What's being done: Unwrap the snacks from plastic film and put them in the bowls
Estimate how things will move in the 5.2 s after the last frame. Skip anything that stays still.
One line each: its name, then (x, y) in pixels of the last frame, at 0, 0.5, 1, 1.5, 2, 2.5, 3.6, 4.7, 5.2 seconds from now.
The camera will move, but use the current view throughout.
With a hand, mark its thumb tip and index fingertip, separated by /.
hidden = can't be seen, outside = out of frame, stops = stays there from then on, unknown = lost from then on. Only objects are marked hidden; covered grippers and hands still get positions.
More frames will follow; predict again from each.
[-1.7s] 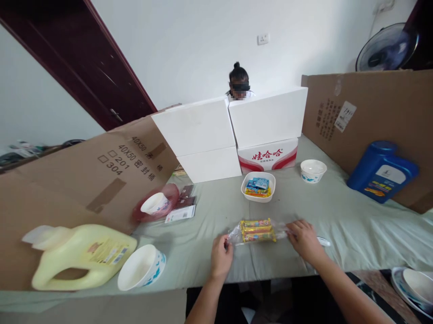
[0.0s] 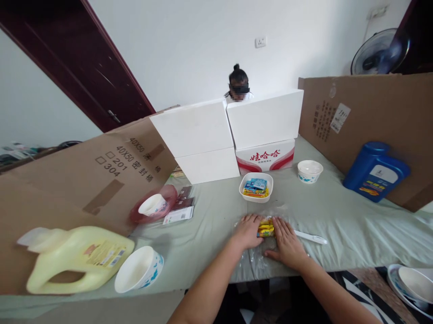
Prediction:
bunch of yellow snack sticks: (265, 229) (248, 220) (248, 214) (235, 200) (259, 183) (257, 187) stops
clear plastic film: (262, 243) (255, 240) (258, 240) (255, 236) (255, 236) (252, 241) stops
left hand: (263, 240)/(264, 218) (239, 226)/(243, 212) (246, 223)/(255, 209) (233, 210)/(237, 193) (264, 201)/(266, 192) (240, 281)/(243, 276) (222, 229)/(222, 226) (240, 245)/(236, 226) (219, 266)/(223, 258)
right hand: (266, 249)/(271, 219) (265, 251)/(268, 222) (266, 249)/(268, 224) (266, 248)/(267, 224) (266, 248)/(267, 224) (270, 266)/(265, 236) (268, 228)/(269, 217) (259, 237)/(259, 219) (279, 256)/(273, 245)

